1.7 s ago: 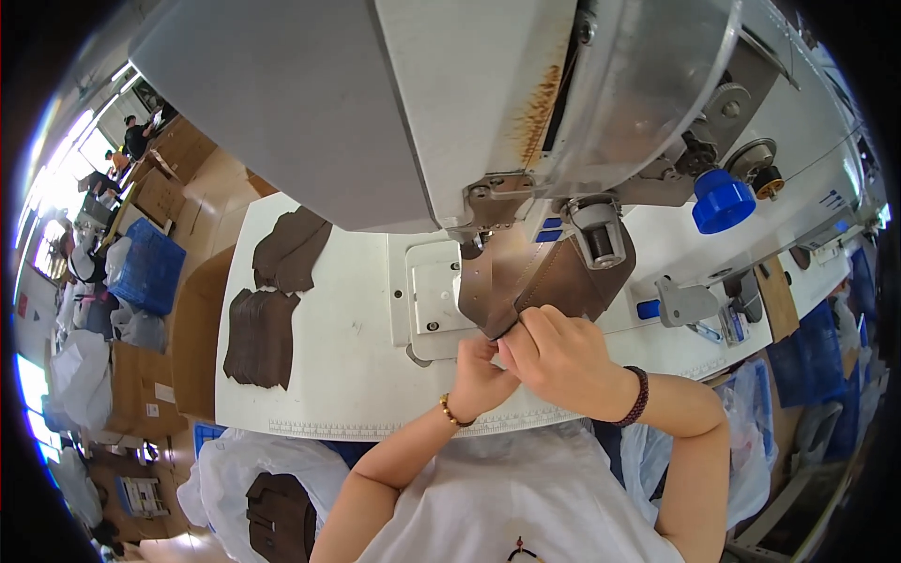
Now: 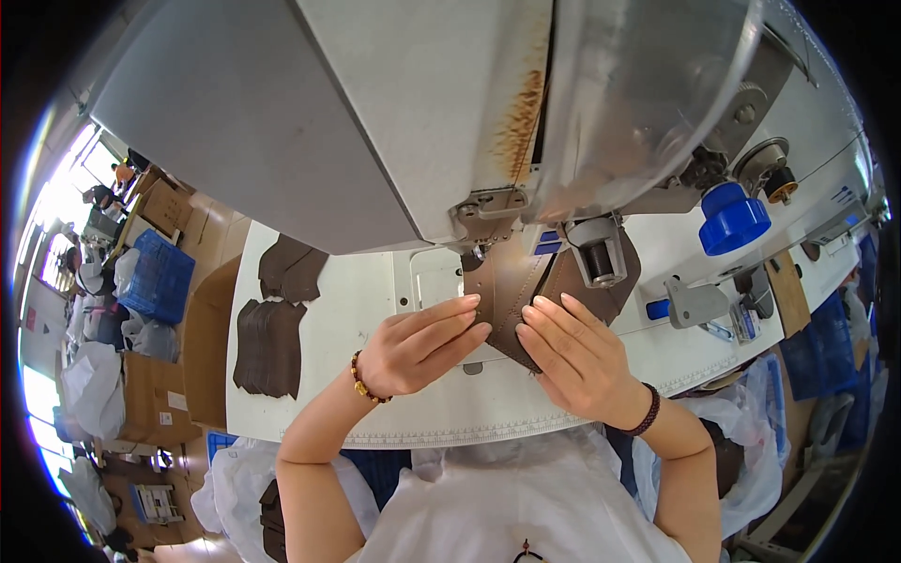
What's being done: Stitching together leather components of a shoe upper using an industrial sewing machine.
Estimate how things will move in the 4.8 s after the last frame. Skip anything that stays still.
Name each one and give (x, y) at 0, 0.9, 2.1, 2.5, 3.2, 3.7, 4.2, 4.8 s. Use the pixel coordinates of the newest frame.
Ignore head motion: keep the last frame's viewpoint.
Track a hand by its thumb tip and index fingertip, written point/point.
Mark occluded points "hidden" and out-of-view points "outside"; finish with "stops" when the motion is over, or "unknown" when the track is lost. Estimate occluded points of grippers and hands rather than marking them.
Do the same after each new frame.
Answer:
brown leather shoe upper with slit: (560, 286) (549, 285) (543, 261) hidden hidden (593, 233) (600, 228) (618, 342)
left hand: (464, 336)/(482, 327) (462, 334)/(478, 330) (463, 296)/(481, 282) (453, 286)/(463, 280) (450, 281)/(448, 282) (458, 268)/(452, 274) (461, 268)/(455, 272) (523, 382)/(517, 384)
right hand: (544, 355)/(530, 327) (540, 366)/(527, 336) (552, 317)/(532, 289) (552, 299)/(534, 278) (533, 284)/(532, 259) (551, 276)/(525, 258) (543, 279)/(542, 266) (638, 383)/(699, 334)

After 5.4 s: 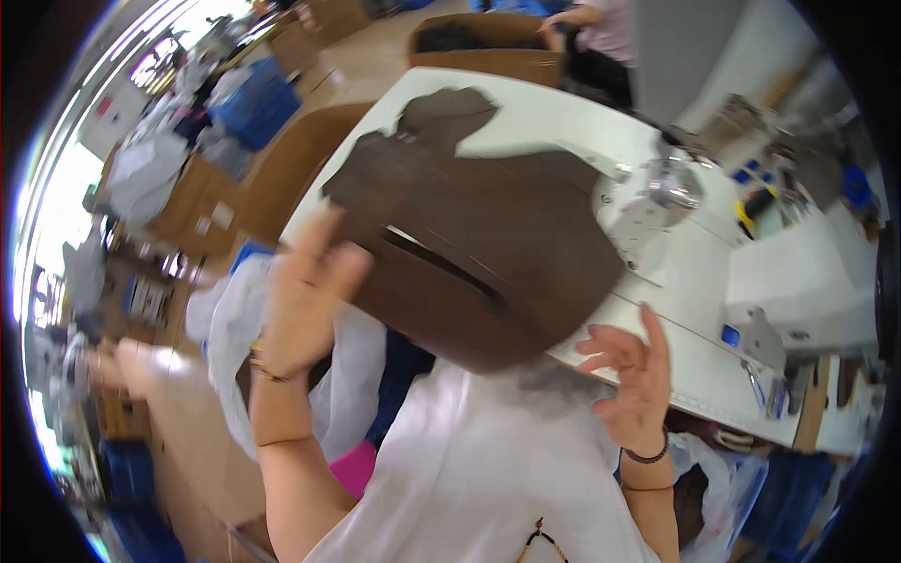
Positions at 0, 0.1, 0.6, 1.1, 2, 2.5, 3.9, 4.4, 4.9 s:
brown leather shoe upper with slit: (479, 253) (279, 293) (292, 360) hidden hidden hidden hidden (275, 337) (275, 337)
brown leather shoe upper with round logo: hidden hidden hidden (652, 520) (652, 520) (652, 522) (662, 494) (683, 529) (647, 312)
left hand: (359, 257)/(340, 212) (239, 274)/(237, 238) (269, 336)/(256, 316) (444, 197)/(450, 185) (553, 248)/(559, 246) (570, 274)/(579, 274) (576, 307)/(583, 306) (585, 326)/(593, 322) (477, 114)/(475, 113)
right hand: (590, 405)/(628, 312) (586, 384)/(638, 289) (653, 349)/(678, 302) (703, 506)/(710, 514) (651, 491)/(681, 490) (631, 487)/(644, 487) (670, 515)/(698, 522) (762, 548)/(769, 537) (697, 242)/(714, 262)

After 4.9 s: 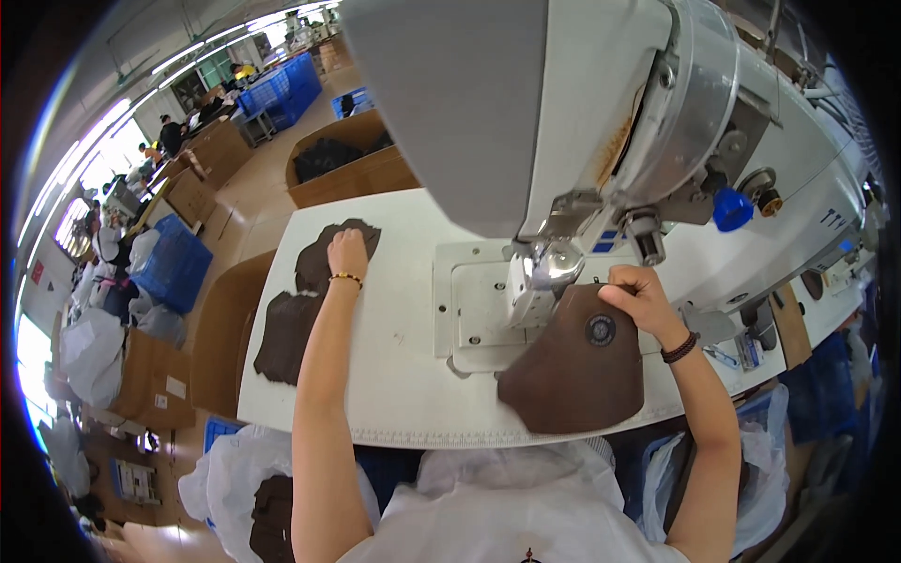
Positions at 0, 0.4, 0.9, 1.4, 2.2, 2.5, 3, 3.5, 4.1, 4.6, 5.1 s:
brown leather shoe upper with round logo: (580, 366) (585, 367) (571, 371) (571, 372) (572, 369) (572, 372) (575, 365) (578, 363) (576, 357) (582, 341) (577, 341)
curved brown leather strip: (335, 251) (335, 262) (491, 344) (501, 355) (506, 346) (508, 350) (512, 348) (514, 350) (509, 344) (503, 344) (517, 346)
left hand: (362, 242)/(361, 242) (362, 232)/(368, 223) (483, 311)/(503, 297) (513, 322)/(531, 307) (516, 324)/(536, 308) (514, 312)/(536, 295) (516, 310)/(539, 289) (521, 314)/(543, 291) (515, 311)/(540, 284) (512, 326)/(535, 290) (511, 336)/(523, 325)
right hand: (597, 292)/(622, 296) (599, 273)/(599, 264) (586, 282)/(602, 287) (574, 298)/(569, 281) (591, 297)/(587, 275) (597, 296)/(589, 280) (632, 263)/(597, 266) (623, 249)/(584, 231) (592, 277)/(579, 238) (576, 399)/(548, 359) (579, 392)/(560, 365)

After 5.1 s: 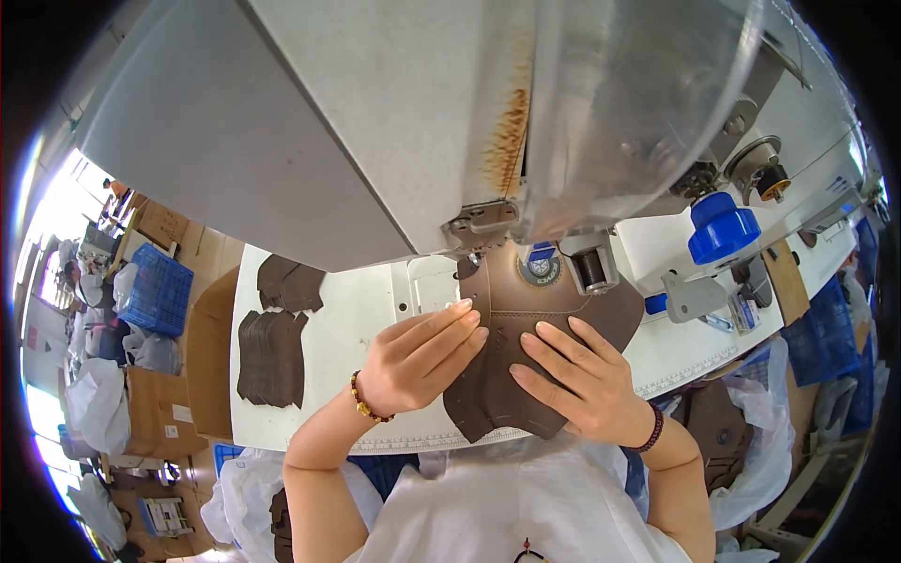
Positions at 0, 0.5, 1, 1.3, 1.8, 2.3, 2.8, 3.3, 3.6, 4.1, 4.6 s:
brown leather shoe upper with round logo: (545, 331) (545, 328) (536, 300) (531, 285) (530, 278) (534, 269) (535, 269) (525, 263) (521, 261) (526, 264) (531, 264)
curved brown leather strip: (467, 359) (467, 358) (472, 333) (474, 316) (479, 307) (480, 289) (482, 287) (483, 279) (487, 272) (481, 277) (477, 278)
left hand: (464, 343)/(475, 331) (462, 338)/(476, 330) (463, 321)/(478, 302) (463, 303)/(478, 283) (459, 303)/(481, 276) (463, 326)/(480, 303) (464, 331)/(485, 316) (468, 321)/(486, 306) (465, 306)/(484, 292) (484, 318)/(503, 295) (482, 324)/(506, 309)
right hand: (548, 393)/(522, 368) (543, 399)/(521, 367) (553, 362)/(529, 329) (553, 343)/(525, 311) (553, 325)/(525, 295) (537, 345)/(520, 319) (537, 342)/(519, 316) (552, 324)/(523, 305) (555, 309)/(517, 292) (551, 288)/(513, 273) (545, 290)/(523, 277)

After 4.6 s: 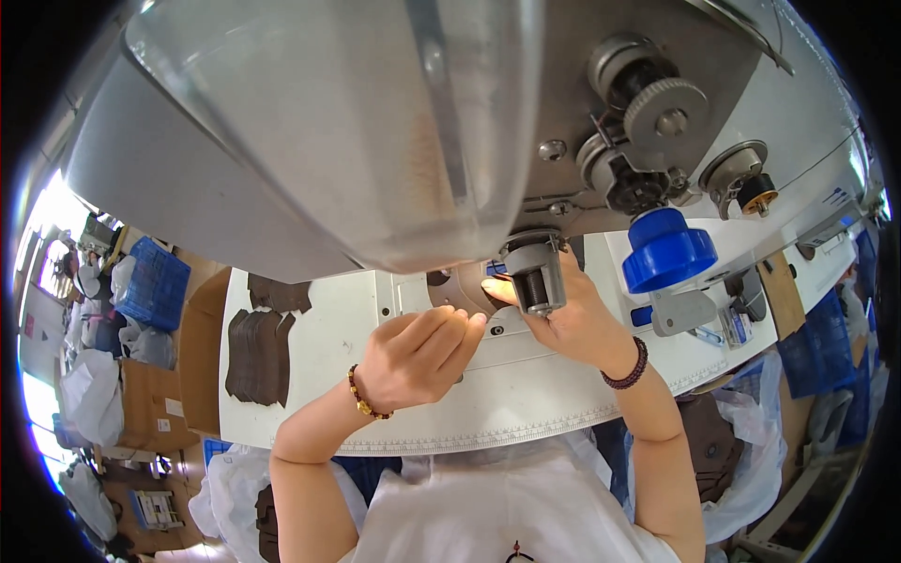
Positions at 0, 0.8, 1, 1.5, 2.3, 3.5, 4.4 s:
brown leather shoe upper with round logo: (507, 274) (508, 276) (505, 281) (500, 273) hidden (571, 313) (528, 350)
curved brown leather strip: (450, 287) (454, 278) (456, 277) (459, 274) hidden (528, 315) hidden
left hand: (455, 333)/(478, 320) (451, 316)/(475, 300) (447, 313)/(467, 300) (437, 306)/(454, 295) (437, 285)/(440, 281) (523, 365)/(543, 342) (470, 330)/(490, 327)
right hand: (521, 300)/(497, 288) (523, 290)/(502, 278) (534, 300)/(505, 290) (525, 316)/(492, 286) (530, 308)/(525, 292) (608, 360)/(592, 329) (531, 296)/(540, 275)

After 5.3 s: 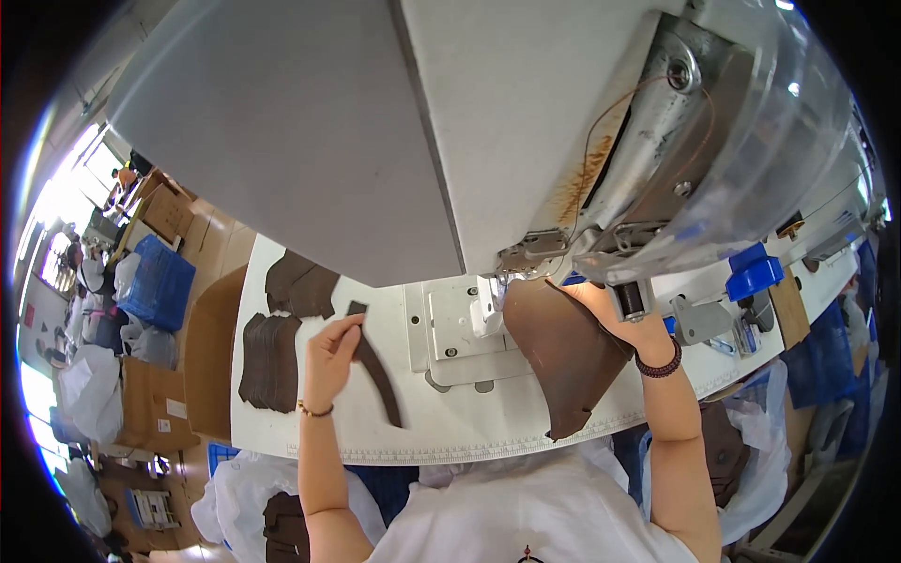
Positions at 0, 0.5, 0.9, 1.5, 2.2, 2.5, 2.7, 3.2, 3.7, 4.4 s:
brown leather shoe upper with round logo: (566, 345) (568, 350) (567, 354) (566, 350) (576, 327) (577, 332) (575, 328) (574, 308) (573, 335) (586, 322)
curved brown leather strip: (376, 366) (517, 375) (520, 372) (522, 367) (500, 299) (503, 297) (502, 293) (472, 309) (522, 358) (545, 346)
left hand: (361, 342)/(362, 321) (488, 334)/(512, 319) (490, 331)/(508, 313) (486, 333)/(509, 310) (495, 323)/(516, 299) (491, 325)/(514, 299) (491, 323)/(512, 299) (482, 320)/(499, 285) (484, 340)/(504, 317) (508, 339)/(520, 326)
right hand: (572, 285)/(581, 265) (564, 293)/(567, 279) (566, 302)/(564, 274) (559, 295)/(559, 277) (589, 261)/(571, 256) (594, 268)/(572, 263) (589, 271)/(565, 261) (578, 394)/(577, 343) (584, 393)/(574, 372) (618, 386)/(585, 360)

